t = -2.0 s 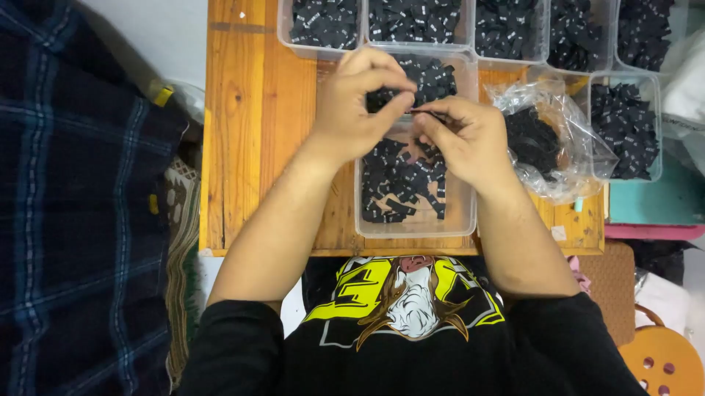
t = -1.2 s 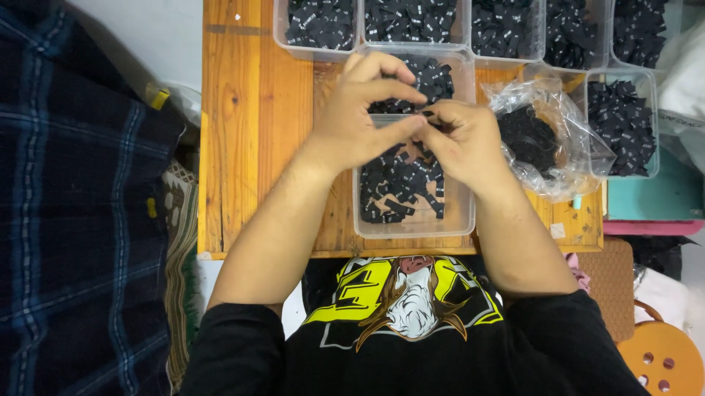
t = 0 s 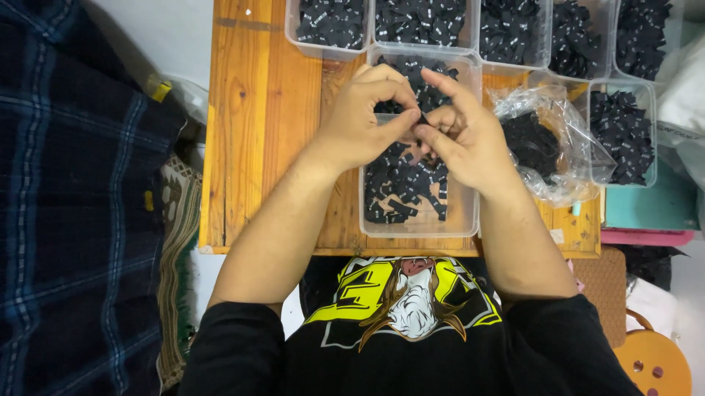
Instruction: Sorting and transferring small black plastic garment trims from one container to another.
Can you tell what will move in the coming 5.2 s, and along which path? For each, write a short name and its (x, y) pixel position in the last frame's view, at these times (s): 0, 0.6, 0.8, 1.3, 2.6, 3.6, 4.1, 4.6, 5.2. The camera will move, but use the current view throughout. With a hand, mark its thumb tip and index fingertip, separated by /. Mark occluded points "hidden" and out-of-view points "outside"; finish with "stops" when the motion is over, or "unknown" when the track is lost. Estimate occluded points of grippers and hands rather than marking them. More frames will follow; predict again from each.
bunch of black garment labels: (423, 119) (431, 126) (434, 129) (441, 136) hidden hidden hidden hidden hidden
left hand: (419, 111)/(415, 116) (423, 98)/(424, 89) (443, 127)/(440, 124) (444, 142)/(434, 144) (405, 98)/(410, 96) (411, 134)/(406, 128) (402, 107)/(397, 110) (405, 90)/(410, 75) (411, 113)/(405, 117)
right hand: (417, 131)/(422, 73) (468, 91)/(449, 54) (541, 98)/(495, 30) (505, 156)/(488, 55) (412, 193)/(387, 149) (420, 141)/(418, 140) (418, 141)/(420, 135) (420, 138)/(418, 136) (420, 133)/(421, 139)

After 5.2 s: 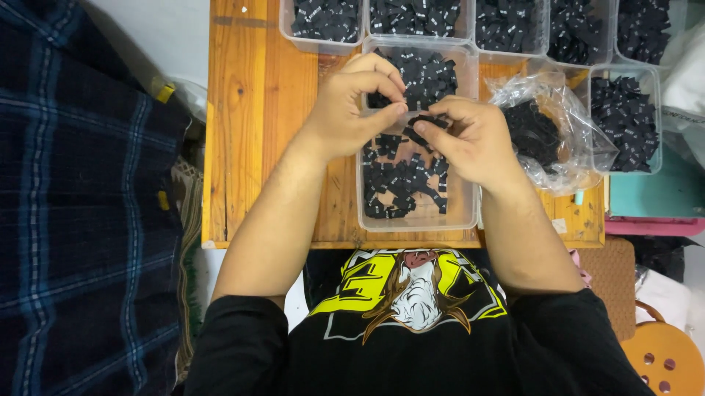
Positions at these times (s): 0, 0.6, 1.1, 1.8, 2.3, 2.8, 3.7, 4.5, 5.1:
bunch of black garment labels: (426, 124) (429, 119) (430, 119) (432, 114) (435, 113) (436, 110) (456, 117) (457, 110) (466, 106)
left hand: (405, 102)/(400, 107) (414, 126)/(407, 125) (407, 90)/(409, 84) (410, 114)/(408, 115) (401, 88)/(407, 74) (415, 121)/(408, 123) (396, 109)/(393, 116) (409, 94)/(400, 100) (400, 88)/(392, 92)
right hand: (416, 123)/(417, 129) (422, 114)/(423, 112) (422, 115)/(423, 112) (425, 113)/(425, 108) (428, 113)/(431, 105) (427, 111)/(432, 102) (442, 120)/(443, 114) (449, 109)/(451, 104) (458, 106)/(457, 100)

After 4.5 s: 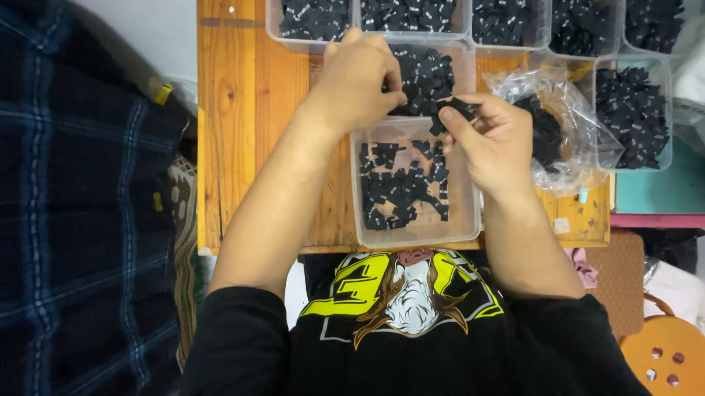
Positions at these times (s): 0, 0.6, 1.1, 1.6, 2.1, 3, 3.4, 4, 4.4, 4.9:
bunch of black garment labels: (453, 111) (461, 107) (462, 96) (467, 95) hidden hidden hidden (410, 82) (431, 80) (434, 76)
left hand: (403, 95)/(394, 101) (391, 91)/(382, 96) (431, 120)/(428, 126) (409, 94)/(387, 98) (355, 51)/(377, 41) outside (282, 77)/(281, 60) (379, 79)/(382, 63) (409, 100)/(407, 67) (400, 94)/(402, 58)
right hand: (444, 110)/(446, 104) (452, 107)/(452, 101) (447, 101)/(448, 93) (453, 101)/(457, 87) (330, 171)/(335, 176) (259, 174)/(252, 183) (315, 145)/(302, 139) (404, 88)/(399, 75) (423, 83)/(420, 69) (423, 79)/(420, 66)

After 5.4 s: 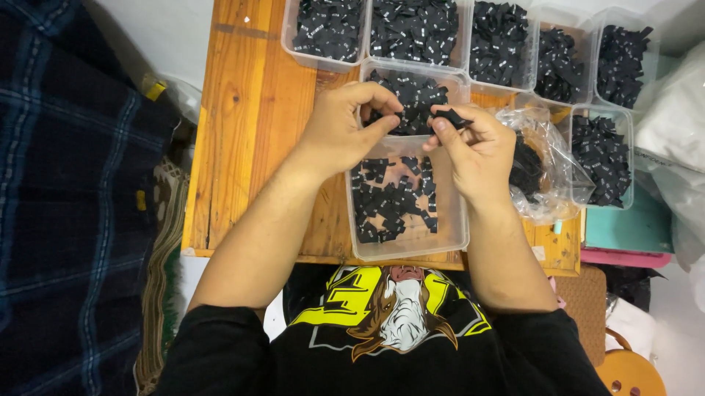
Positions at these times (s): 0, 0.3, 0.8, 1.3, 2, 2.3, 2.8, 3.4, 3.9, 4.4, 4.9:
bunch of black garment labels: (449, 118) (448, 119) (447, 119) (448, 119) (449, 121) (447, 127) (451, 125) (442, 131) (432, 137) stops
left hand: (395, 122)/(400, 110) (395, 120)/(408, 113) (394, 123)/(405, 118) (407, 140)/(412, 134) (401, 139)/(414, 119) (395, 135)/(413, 120) (394, 121)/(421, 103) (416, 166)/(413, 167) (418, 125)/(418, 122) (405, 96)/(413, 95) (422, 130)/(424, 119)
right hand: (439, 120)/(437, 110) (436, 120)/(435, 109) (437, 121)/(435, 110) (437, 121)/(437, 108) (442, 122)/(440, 111) (438, 129)/(438, 115) (439, 126)/(440, 116) (433, 134)/(431, 122) (420, 140)/(417, 130) (420, 139)/(416, 131) (419, 134)/(413, 122)

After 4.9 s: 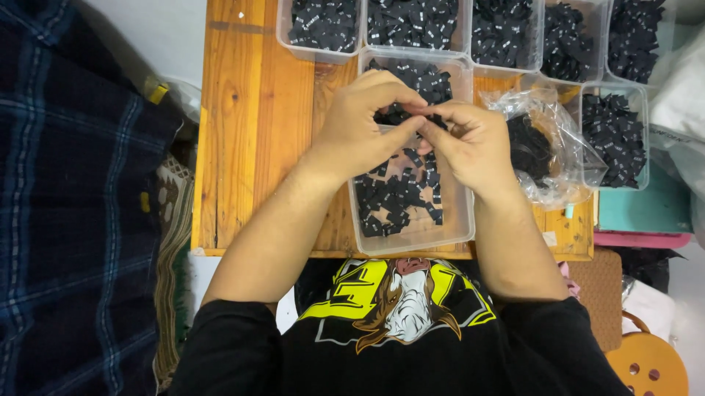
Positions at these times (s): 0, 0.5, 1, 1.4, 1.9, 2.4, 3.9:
bunch of black garment labels: (434, 121) (432, 127) (427, 140) (433, 134) (426, 128) hidden hidden
left hand: (422, 118)/(424, 107) (411, 112)/(412, 115) (400, 85)/(401, 93) (426, 124)/(429, 115) (410, 115)/(414, 113) (395, 85)/(402, 78) (399, 114)/(407, 114)
right hand: (420, 122)/(413, 110) (416, 127)/(414, 129) (400, 143)/(400, 145) (412, 138)/(408, 136) (409, 141)/(410, 145) (408, 150)/(398, 140) (419, 143)/(419, 94)

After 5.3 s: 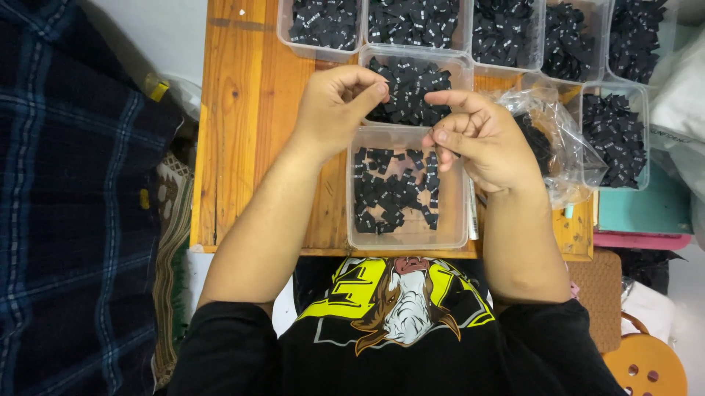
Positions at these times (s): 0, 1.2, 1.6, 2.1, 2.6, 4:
bunch of black garment labels: hidden hidden (448, 138) (429, 146) hidden hidden
left hand: (384, 86)/(390, 94) (392, 97)/(406, 89) (407, 109)/(416, 106) (423, 130)/(425, 126) (395, 94)/(403, 77) (383, 79)/(389, 80)
right hand: (437, 135)/(428, 98) (440, 131)/(432, 97) (454, 108)/(433, 98) (427, 140)/(413, 102) (490, 110)/(481, 62) (427, 89)/(418, 77)

